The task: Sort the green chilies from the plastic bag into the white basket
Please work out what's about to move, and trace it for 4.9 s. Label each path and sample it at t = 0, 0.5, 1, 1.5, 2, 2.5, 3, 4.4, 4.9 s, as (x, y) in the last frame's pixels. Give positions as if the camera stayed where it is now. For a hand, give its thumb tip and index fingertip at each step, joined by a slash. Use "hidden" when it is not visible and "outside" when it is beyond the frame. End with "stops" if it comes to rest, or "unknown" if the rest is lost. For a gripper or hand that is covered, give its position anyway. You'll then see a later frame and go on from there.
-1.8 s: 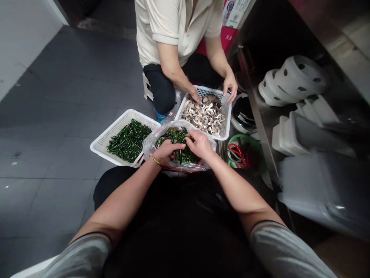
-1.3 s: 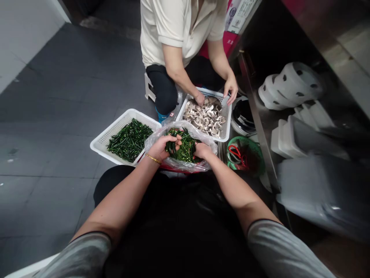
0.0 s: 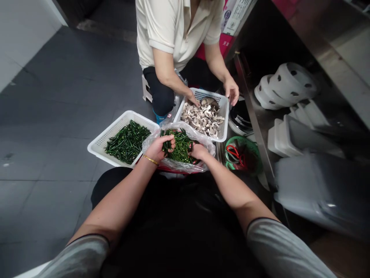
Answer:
handful of green chilies: (167, 145) (172, 146) (171, 148) (172, 149) (171, 151) (160, 138) (171, 148) (122, 128) hidden
left hand: (176, 137)/(172, 139) (180, 140)/(178, 140) (181, 142)/(176, 144) (181, 141)/(177, 140) (181, 148)/(181, 146) (168, 133)/(166, 133) (178, 140)/(174, 140) (135, 128)/(130, 126) (126, 126)/(124, 126)
right hand: (191, 153)/(194, 151) (189, 146)/(190, 150) (184, 150)/(188, 154) (177, 147)/(183, 151) (190, 134)/(191, 147) (194, 157)/(191, 153) (177, 145)/(179, 152) (189, 148)/(191, 151) (200, 148)/(200, 150)

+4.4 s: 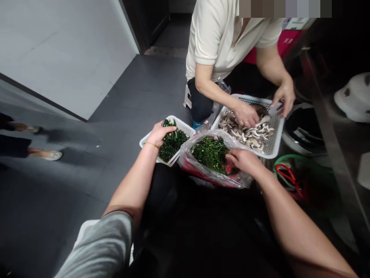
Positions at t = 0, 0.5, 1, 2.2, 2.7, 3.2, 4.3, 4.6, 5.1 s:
clear plastic bag of green chilies: (214, 158) (218, 159) (217, 156) (235, 157) (222, 156) (215, 161) (214, 155) stops
left hand: (179, 130)/(175, 127) (172, 127)/(170, 127) (221, 183)/(224, 178) (226, 142)/(217, 147) (220, 166)/(222, 149) (206, 193)/(201, 190) (205, 184)/(206, 181) (223, 151)/(221, 153) (230, 150)/(226, 150)
right hand: (226, 155)/(228, 159) (239, 157)/(238, 159) (245, 157)/(246, 157) (250, 148)/(248, 146) (230, 156)/(224, 154) (217, 173)/(217, 161) (226, 153)/(228, 155) (228, 147)/(231, 151) (238, 145)/(237, 149)

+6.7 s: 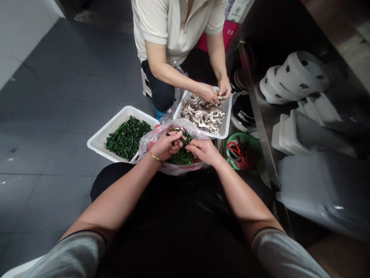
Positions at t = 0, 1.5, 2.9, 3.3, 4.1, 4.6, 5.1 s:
handful of green chilies: (175, 141) (175, 141) (170, 138) (163, 147) (162, 144) (163, 141) (165, 139)
left hand: (185, 132)/(184, 139) (186, 145)/(181, 145) (174, 142)/(175, 140) (171, 140)/(169, 144) (171, 137)/(168, 140) (175, 138)/(168, 141) (173, 134)/(169, 137)
right hand: (187, 146)/(191, 153) (185, 137)/(188, 140) (180, 138)/(180, 142) unknown

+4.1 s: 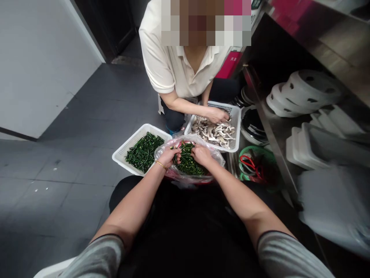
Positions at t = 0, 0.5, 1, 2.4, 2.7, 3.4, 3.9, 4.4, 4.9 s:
handful of green chilies: (176, 156) (177, 153) (179, 151) (178, 153) (178, 153) (184, 152) (178, 156) (177, 154) (179, 151)
left hand: (184, 150)/(181, 152) (187, 151)/(181, 154) (186, 147)/(182, 150) (182, 147)/(184, 147) (187, 148)/(182, 149) (194, 153)/(189, 153) (186, 146)/(184, 149) (182, 149)/(185, 148) (190, 151)/(186, 151)
right hand: (192, 153)/(193, 153) (192, 152)/(193, 153) (191, 160)/(192, 162) (200, 153)/(200, 151) (203, 150)/(204, 151) (190, 148)/(193, 152) (184, 163)/(189, 167) (207, 153)/(209, 154) (188, 154)/(192, 158)

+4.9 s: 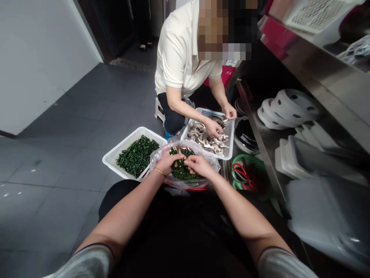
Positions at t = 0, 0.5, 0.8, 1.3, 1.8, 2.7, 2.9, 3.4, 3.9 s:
handful of green chilies: (175, 157) (167, 155) (169, 158) (179, 158) (167, 157) (177, 157) (174, 160) (167, 156) (174, 157)
left hand: (187, 157)/(182, 157) (174, 149)/(176, 148) (178, 152)/(177, 152) (187, 166)/(185, 161) (174, 152)/(174, 152) (186, 163)/(184, 159) (181, 158)/(182, 153) (176, 153)/(175, 152) (182, 156)/(181, 152)
right hand: (184, 160)/(188, 165) (183, 164)/(184, 161) (191, 160)/(193, 160) (185, 155)/(189, 161) (186, 166)/(188, 164) (185, 153)/(187, 162) (193, 151)/(192, 152) (190, 160)/(190, 158) (188, 153)/(188, 150)

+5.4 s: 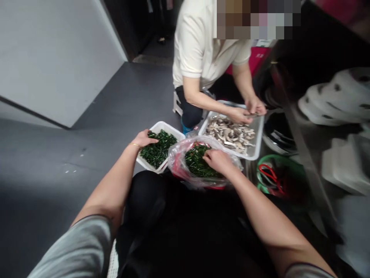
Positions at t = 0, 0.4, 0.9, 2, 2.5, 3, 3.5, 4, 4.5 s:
handful of green chilies: hidden hidden (198, 153) (191, 147) (192, 144) (192, 151) (186, 147) (198, 150) (187, 151)
left hand: (160, 137)/(154, 131) (169, 136)/(171, 134) (203, 146)/(202, 151) (198, 149)/(196, 151) (201, 145)/(199, 146) (199, 143)/(196, 149) (192, 143)/(191, 142) (206, 156)/(203, 156) (197, 143)/(195, 144)
right hand: (205, 156)/(206, 158) (204, 161)/(206, 162) (201, 156)/(206, 161) (207, 143)/(208, 145) (206, 146)/(205, 148) (198, 155)/(201, 163) (198, 143)/(200, 142) (206, 144)/(213, 149) (208, 153)/(209, 151)

